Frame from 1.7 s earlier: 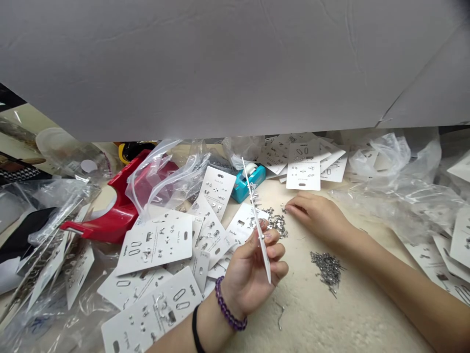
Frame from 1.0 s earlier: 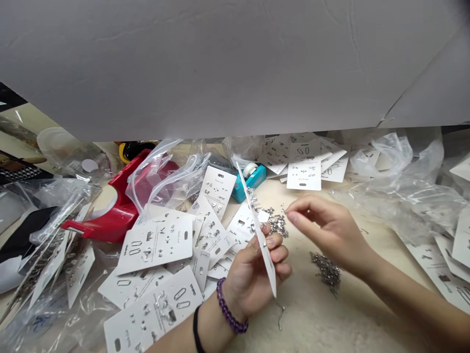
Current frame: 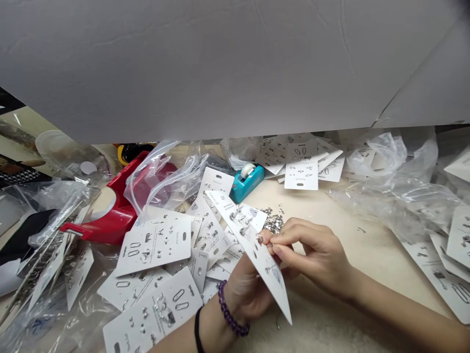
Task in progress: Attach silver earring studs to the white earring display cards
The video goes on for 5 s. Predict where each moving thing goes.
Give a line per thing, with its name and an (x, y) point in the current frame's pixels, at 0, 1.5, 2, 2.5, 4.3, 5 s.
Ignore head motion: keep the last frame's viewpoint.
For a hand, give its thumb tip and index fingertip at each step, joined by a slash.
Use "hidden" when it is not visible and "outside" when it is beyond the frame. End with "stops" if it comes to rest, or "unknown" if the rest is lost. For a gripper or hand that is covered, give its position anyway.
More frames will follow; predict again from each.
large white earring display card: (253, 250) (268, 227) (398, 339) (402, 329) (288, 252) (266, 250)
left hand: (274, 244)/(267, 247) (267, 238)/(275, 235) outside/(354, 351) (331, 331)/(345, 325) (288, 258)/(287, 258) (275, 249)/(276, 250)
right hand: (276, 249)/(272, 250) (288, 218)/(281, 224) (348, 201)/(340, 194) (367, 186)/(359, 190) (378, 187)/(381, 194) (299, 261)/(284, 261)

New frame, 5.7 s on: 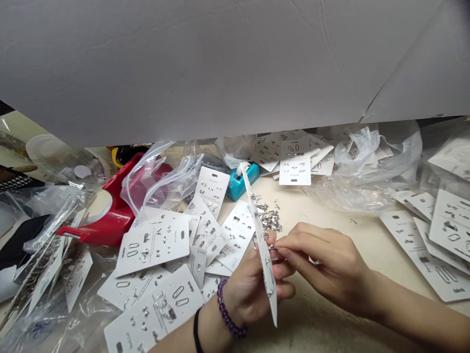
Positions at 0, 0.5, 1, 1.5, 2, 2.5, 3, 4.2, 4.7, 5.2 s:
large white earring display card: (262, 245) (266, 249) (272, 240) (270, 248) (273, 254) (276, 237) (295, 265) (275, 283) (278, 283) (281, 284)
left hand: (277, 248)/(270, 244) (284, 251)/(271, 250) (278, 239)/(274, 242) (275, 245)/(273, 246) (283, 252)/(275, 250) (269, 230)/(288, 243) (267, 231)/(278, 218) (278, 236)/(279, 242) (275, 236)/(276, 243) (272, 235)/(272, 242)
right hand: (285, 253)/(275, 256) (286, 250)/(276, 257) (288, 249)/(277, 253) (289, 254)/(277, 255) (287, 260)/(278, 261) (294, 246)/(289, 256) (302, 241)/(299, 253) (285, 233)/(276, 240) (283, 241)/(277, 247) (282, 242)/(276, 246)

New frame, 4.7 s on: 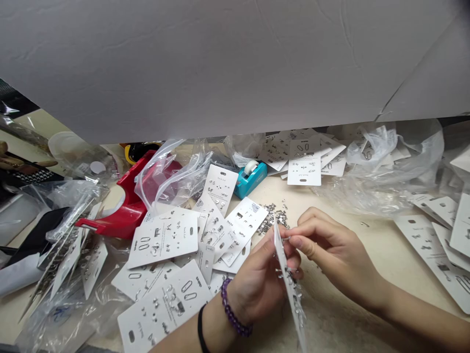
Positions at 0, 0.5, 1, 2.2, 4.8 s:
large white earring display card: (289, 282) (291, 284) (294, 273) (291, 295) outside
left hand: (285, 235)/(286, 243) (282, 234)/(281, 241) (284, 239)/(282, 243) (290, 254)/(284, 246) (261, 238)/(256, 232)
right hand: (294, 240)/(288, 246) (292, 241)/(286, 246) (295, 243)/(289, 249) (293, 255)/(292, 262) (370, 254)/(364, 248)

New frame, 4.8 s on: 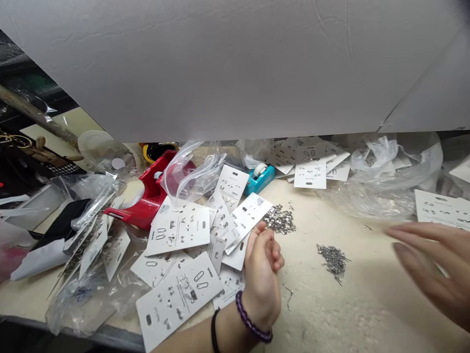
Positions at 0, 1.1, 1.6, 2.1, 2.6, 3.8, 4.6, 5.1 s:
small white earring display card: (310, 175) (310, 175) (310, 175) (316, 165) (344, 226) (280, 200) (290, 204) (296, 208)
silver earring stud: hidden hidden hidden hidden hidden hidden (321, 239) (309, 227)
left hand: (271, 231)/(266, 226) (292, 220)/(297, 221) (337, 302)/(353, 311) (343, 289)/(360, 293) (286, 209)/(321, 225) (280, 213)/(269, 198) (292, 223)/(285, 209) (296, 232)/(292, 215)
right hand: (372, 250)/(366, 244) (291, 226)/(287, 227) (305, 270)/(297, 267) (325, 172)/(316, 172) (390, 202)/(381, 215) (323, 241)/(320, 245) (329, 238)/(325, 244) (314, 230)/(311, 232)

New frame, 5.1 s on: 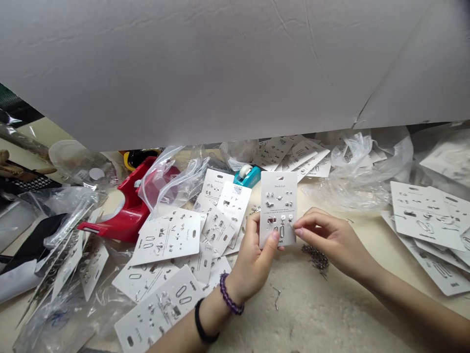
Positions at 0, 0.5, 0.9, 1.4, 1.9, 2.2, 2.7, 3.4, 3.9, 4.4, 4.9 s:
small white earring display card: (278, 209) (273, 215) (267, 216) (246, 208) (250, 210) (253, 211) (252, 211) (248, 216) (249, 222) stops
tiny silver earring piece: hidden hidden hidden hidden hidden hidden (280, 211) (275, 204) (264, 236) hidden hidden
left hand: (278, 233)/(274, 216) (287, 238)/(270, 212) (282, 234)/(275, 218) (255, 225)/(252, 214) (256, 225)/(255, 217) (260, 225)/(258, 216) (258, 225)/(258, 216) (254, 234)/(255, 221) (259, 243)/(258, 231) (258, 242)/(258, 231) (259, 240)/(262, 232)
right hand: (296, 229)/(294, 231) (294, 233)/(290, 221) (295, 238)/(285, 229) (284, 198)/(278, 198) (282, 205)/(281, 209) (284, 208)/(285, 215) (284, 210)/(282, 215) (276, 210)/(273, 214) (268, 235)/(264, 238) (269, 235)/(265, 239) (265, 239)/(262, 237)

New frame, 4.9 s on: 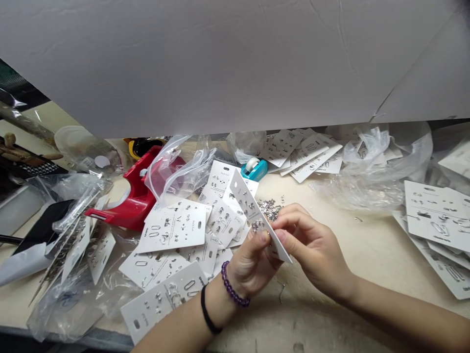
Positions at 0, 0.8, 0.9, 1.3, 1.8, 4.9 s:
small white earring display card: (258, 215) (258, 214) (258, 214) (258, 217) (257, 215) (272, 218)
left hand: (269, 233)/(271, 226) (264, 233)/(264, 222) (264, 232)/(266, 224) (267, 232)/(267, 223) (264, 233)/(265, 222) (279, 233)/(276, 225)

